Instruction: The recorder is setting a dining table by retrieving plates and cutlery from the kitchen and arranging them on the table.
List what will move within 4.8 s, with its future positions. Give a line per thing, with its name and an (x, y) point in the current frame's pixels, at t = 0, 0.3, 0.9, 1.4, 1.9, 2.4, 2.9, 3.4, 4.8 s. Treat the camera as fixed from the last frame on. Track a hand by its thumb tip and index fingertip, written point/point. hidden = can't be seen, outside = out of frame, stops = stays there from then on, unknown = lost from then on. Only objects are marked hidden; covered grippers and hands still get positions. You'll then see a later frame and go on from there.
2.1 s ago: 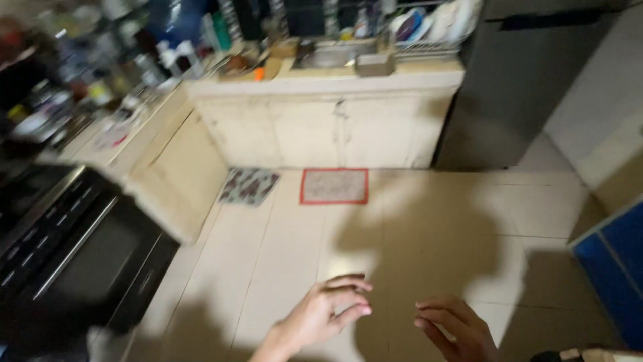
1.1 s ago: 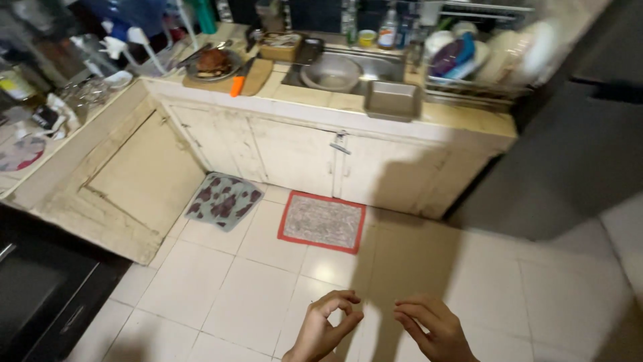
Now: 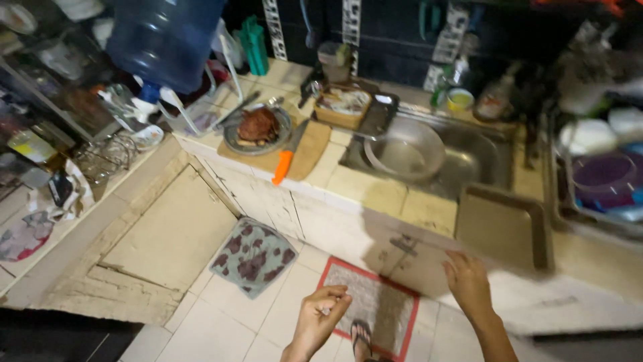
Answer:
square metal baking pan: (502, 231) (501, 229) (468, 222) (386, 187) (372, 187) (366, 188) (356, 186) (354, 185) hidden
left hand: (348, 303)/(339, 319) (333, 243)/(320, 262) (278, 187)/(272, 197) (290, 188)/(282, 196) (343, 195)/(342, 183) (337, 183)/(340, 169) (330, 181)/(331, 171) (326, 179)/(330, 169) (456, 288)/(470, 277)
right hand: (445, 266)/(449, 253) (448, 244)/(459, 235) (427, 239)/(429, 238) (350, 213)/(356, 201) (335, 210)/(339, 204) (336, 211)/(339, 206) (351, 213)/(353, 208) (357, 223)/(354, 208) outside

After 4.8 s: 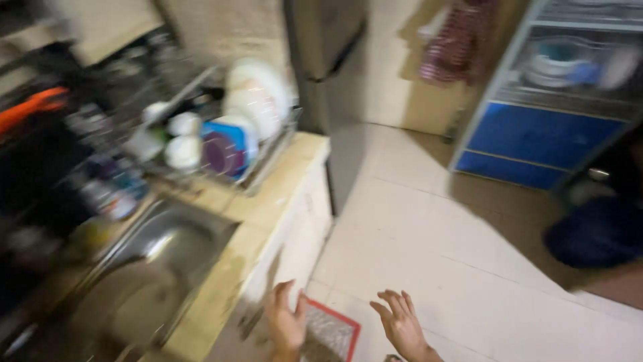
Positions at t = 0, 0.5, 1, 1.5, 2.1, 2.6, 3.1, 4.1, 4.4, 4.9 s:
left hand: (301, 296)/(293, 282) (426, 201)/(424, 199) (520, 103)/(517, 100) (637, 9)/(641, 3) outside outside (624, 4)/outside (628, 2)/outside (630, 2)/outside (628, 9)/(632, 1)
right hand: (381, 313)/(374, 302) (492, 222)/(489, 213) (568, 125)/(573, 119) (639, 64)/outside outside outside outside outside outside outside

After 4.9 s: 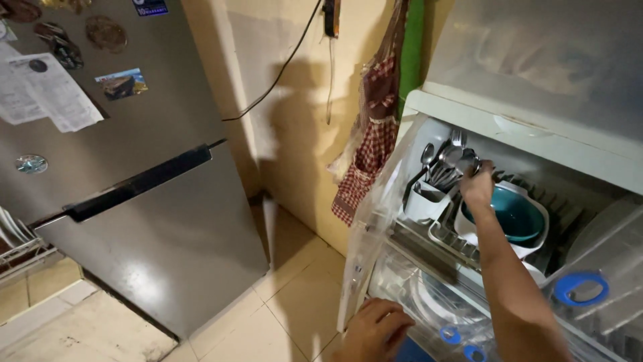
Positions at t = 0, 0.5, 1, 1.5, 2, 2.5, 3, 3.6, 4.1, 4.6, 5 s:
bunch of metal spoons: (460, 166) (467, 168) (463, 214) (411, 282) (393, 279) (396, 270) (418, 278) (424, 285) (428, 282) (437, 293) (453, 290)
small metal spoon: (422, 163) (422, 163) (422, 163) (422, 163) (424, 163) (428, 217) (459, 276) (462, 277) (402, 259) (417, 271) (400, 268)
left hand: (408, 328)/(408, 321) (403, 335)/(404, 329) (407, 299)/(406, 285) (418, 295)/(419, 300) (400, 293)/(405, 298) (402, 279)/(413, 276) (423, 286)/(427, 285) (422, 284)/(431, 285) (422, 277)/(433, 286) (425, 286)/(434, 294) (408, 272)/(426, 270)
right hand: (469, 170)/(480, 166) (477, 169)/(490, 161) (476, 205)/(483, 194) (433, 219)/(412, 224) (425, 176)/(429, 172) (430, 224)/(427, 221) (439, 290)/(432, 291) (444, 287)/(434, 286) (440, 282)/(429, 287) (434, 284)/(427, 281) (456, 276)/(445, 274)

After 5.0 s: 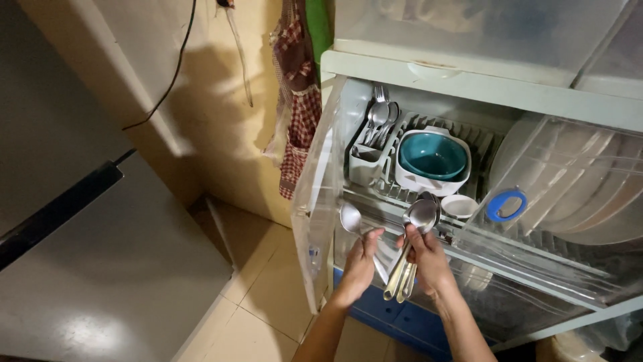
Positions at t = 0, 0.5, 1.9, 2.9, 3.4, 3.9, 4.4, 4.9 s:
clear cabinet door with label and blue handle: (316, 197) (316, 197) (316, 197) (316, 197) (316, 197) (316, 197) (294, 219) (390, 181)
bunch of metal spoons: (413, 241) (416, 242) (420, 215) hidden hidden (291, 305) (221, 297) (346, 274)
small metal spoon: (362, 236) (362, 164) hidden hidden hidden hidden hidden hidden
bunch of metal forks: (381, 98) (381, 98) hidden (385, 113) (372, 113) (400, 112) (440, 198) outside
left hand: (370, 237)/(385, 230) (367, 176)/(378, 172) (431, 260)/(428, 240) unknown
right hand: (412, 228)/(403, 229) (409, 234)/(404, 238) (413, 213)/(405, 220) (384, 107)/(386, 106) (376, 115)/(374, 108) (402, 102)/(404, 104) (421, 177)/(433, 171) outside/(376, 348)

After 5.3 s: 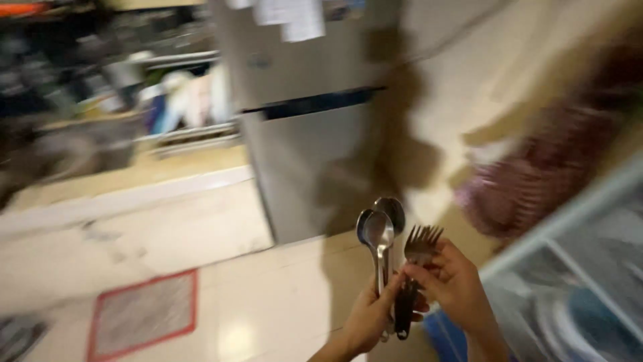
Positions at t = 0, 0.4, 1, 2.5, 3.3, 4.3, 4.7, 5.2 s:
bunch of metal spoons: (381, 251) (234, 258) (136, 197) (52, 110) (70, 100) (63, 104) (73, 104) (60, 108)
bunch of metal forks: (413, 271) (256, 250) (160, 175) (62, 101) (79, 99) (73, 101) (83, 103) (70, 100)
metal fork: hidden hidden hidden hidden hidden (107, 29) (84, 92) (70, 97)
left hand: (397, 278)/(410, 280) (257, 278)/(262, 270) (158, 204)/(164, 201) (63, 114)/(75, 117) (81, 101)/(92, 101) (73, 102)/(82, 103) (82, 101)/(89, 102) (73, 104)/(79, 107)
right hand: (412, 275)/(413, 248) (252, 251)/(248, 231) (153, 171)/(149, 159) (125, 58)/(121, 54) (103, 55)/(93, 45) (103, 27)/(98, 20) (79, 79)/(73, 75) (100, 48)/(98, 44)

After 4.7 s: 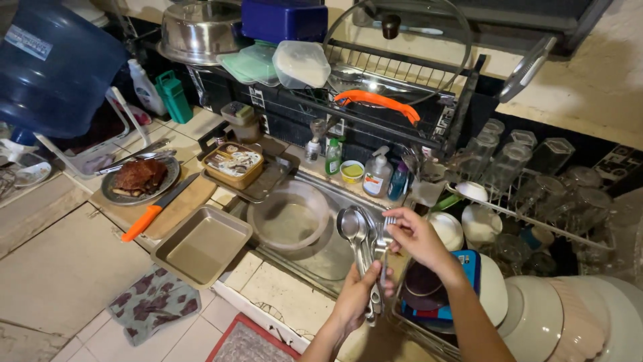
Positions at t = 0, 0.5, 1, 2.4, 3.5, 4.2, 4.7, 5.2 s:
bunch of metal spoons: (362, 256) (346, 257) (363, 250) (347, 245) (279, 314) outside hidden hidden
bunch of metal forks: (374, 261) (362, 252) (379, 248) (360, 239) (294, 300) outside hidden hidden
metal fork: (385, 246) (365, 247) (382, 244) (362, 235) (298, 295) outside hidden hidden
metal fork: hidden hidden hidden (431, 158) (333, 256) outside hidden hidden
left hand: (375, 264)/(380, 261) (364, 267)/(366, 263) (381, 262)/(381, 258) (369, 259)/(363, 251) (298, 325)/(299, 312) outside unknown
right hand: (391, 228)/(386, 214) (435, 176)/(437, 171) (432, 213)/(431, 206) (440, 124)/(435, 126) (341, 238)/(334, 235) outside unknown

